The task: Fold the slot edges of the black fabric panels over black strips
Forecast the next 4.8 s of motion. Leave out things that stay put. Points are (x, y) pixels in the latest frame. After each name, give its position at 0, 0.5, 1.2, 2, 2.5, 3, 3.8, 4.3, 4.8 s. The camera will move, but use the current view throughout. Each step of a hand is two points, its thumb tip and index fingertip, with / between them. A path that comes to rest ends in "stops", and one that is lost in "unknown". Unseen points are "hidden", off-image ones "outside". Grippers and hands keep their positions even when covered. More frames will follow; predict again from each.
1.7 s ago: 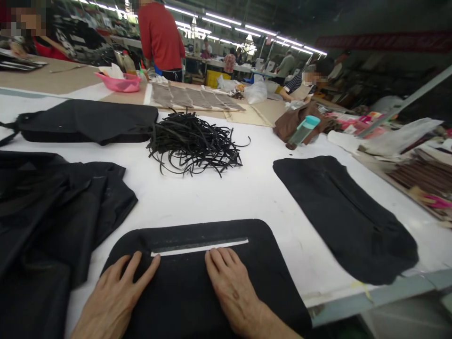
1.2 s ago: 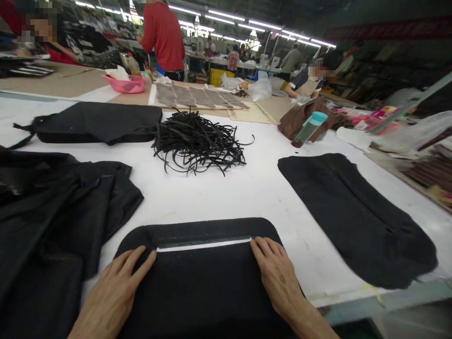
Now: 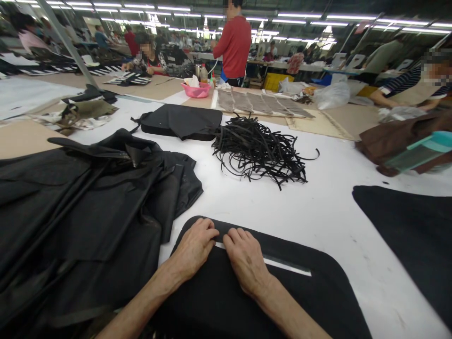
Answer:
left hand: (211, 238)/(219, 241) (216, 237)/(219, 240) (218, 235)/(217, 241) (215, 235)/(218, 240) (215, 235)/(218, 242) (214, 232)/(217, 238) (215, 234)/(220, 234) (226, 256)/(234, 241) (234, 258)/(260, 247)
right hand: (228, 245)/(225, 247) (231, 243)/(229, 241) (270, 254)/(269, 258) (275, 251)/(272, 258) (274, 250)/(273, 258) (275, 249)/(274, 257) stops

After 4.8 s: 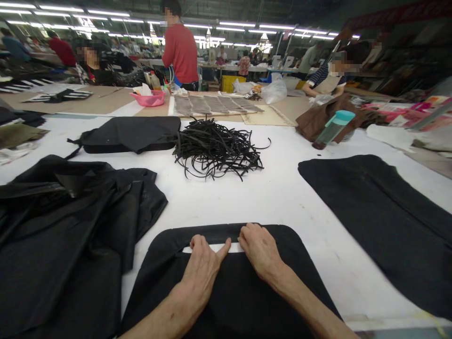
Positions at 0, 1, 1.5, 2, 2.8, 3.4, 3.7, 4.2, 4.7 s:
black slotted fabric panel: (226, 287) (221, 287) (226, 281) (222, 279) (223, 280) (225, 281) (225, 280) (222, 278) (225, 277)
left hand: (205, 259)/(228, 240) (213, 257)/(226, 246) (211, 258)/(229, 244) (207, 261)/(223, 247) (220, 261)/(237, 245) (223, 260)/(236, 243) (230, 256)/(249, 242) (233, 260)/(258, 243) (230, 257)/(259, 243)
right hand: (243, 235)/(243, 242) (243, 242)/(242, 243) (270, 241)/(263, 236) (270, 240)/(268, 246) (275, 240)/(268, 243) (272, 242)/(269, 244) (272, 242)/(269, 243) (272, 242)/(268, 243) (277, 236)/(276, 236)

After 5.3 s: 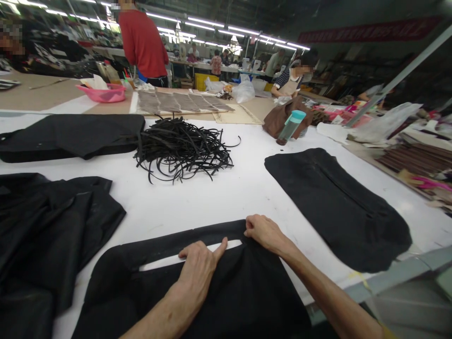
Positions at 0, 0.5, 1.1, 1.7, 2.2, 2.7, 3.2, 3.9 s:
black slotted fabric panel: (191, 287) (193, 291) (192, 290) (185, 301) (189, 295) (189, 292) (191, 297) (193, 303)
left hand: (200, 260)/(227, 240) (233, 284)/(240, 261) (260, 307)/(252, 259) (159, 305)/(169, 287) (142, 307)/(148, 285) (144, 309)/(149, 285) (142, 310)/(151, 285) (142, 304)/(145, 279)
right hand: (248, 234)/(249, 234) (256, 290)/(242, 279) (242, 236)/(247, 239) (214, 248)/(216, 254) (149, 259)/(148, 263) (146, 260)/(150, 261) (151, 247)/(153, 245) (234, 243)/(241, 243)

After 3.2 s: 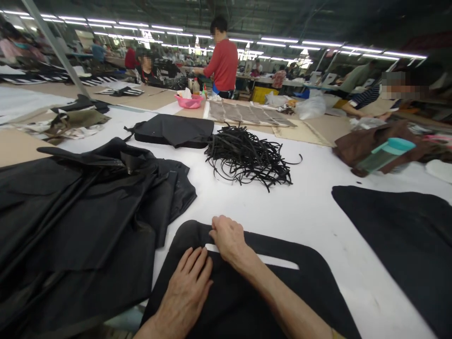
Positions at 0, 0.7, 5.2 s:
black slotted fabric panel: (247, 290) (249, 297) (437, 282)
right hand: (216, 229)/(217, 229) (294, 264)/(301, 267) outside

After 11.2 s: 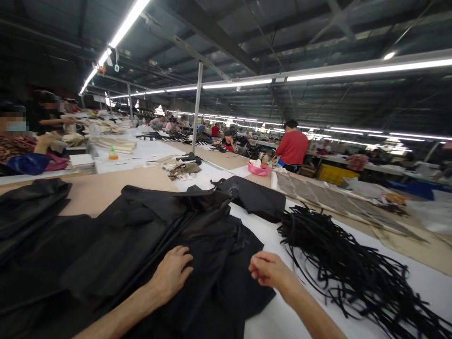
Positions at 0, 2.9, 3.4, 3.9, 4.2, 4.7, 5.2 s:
left hand: (189, 267)/(193, 261) (229, 278)/(226, 269) unknown

